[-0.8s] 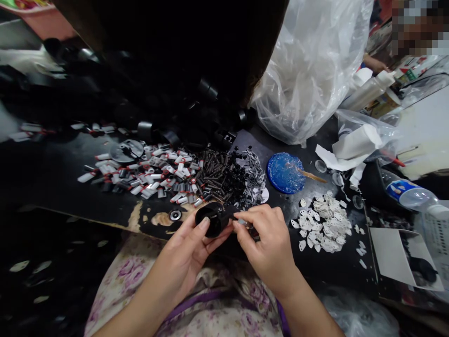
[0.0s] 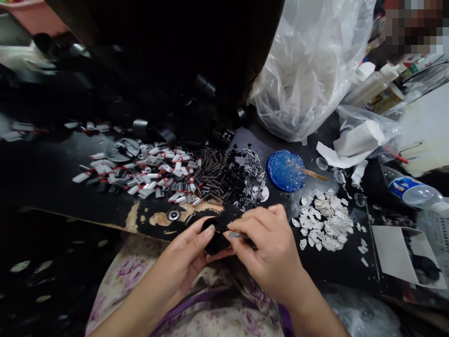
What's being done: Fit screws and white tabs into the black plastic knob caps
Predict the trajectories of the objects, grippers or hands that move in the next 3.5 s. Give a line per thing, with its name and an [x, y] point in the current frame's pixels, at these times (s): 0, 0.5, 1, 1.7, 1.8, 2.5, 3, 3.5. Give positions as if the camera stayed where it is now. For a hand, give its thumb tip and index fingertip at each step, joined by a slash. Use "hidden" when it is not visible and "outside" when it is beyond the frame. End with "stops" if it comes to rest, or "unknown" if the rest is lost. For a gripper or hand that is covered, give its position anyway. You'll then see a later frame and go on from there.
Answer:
black plastic knob cap: [216, 235] [205, 228] [213, 224] [216, 219] [217, 219] [231, 224] [232, 220] [223, 217]
small metal hand tool: [241, 237] [235, 233] [260, 217] [250, 228] [252, 228] [244, 235] [303, 227] [255, 230]
left hand: [220, 226]/[223, 217] [206, 218]/[215, 208] [209, 223]/[210, 211] [218, 213]/[221, 204] [216, 214]/[220, 204] [234, 235]/[233, 223] [227, 222]/[230, 212] [217, 219]/[225, 217]
right hand: [230, 230]/[228, 232] [226, 241]/[217, 230] [254, 215]/[249, 215] [239, 222]/[237, 225] [239, 222]/[237, 227] [240, 226]/[236, 235] [300, 221]/[299, 222] [238, 231]/[241, 227]

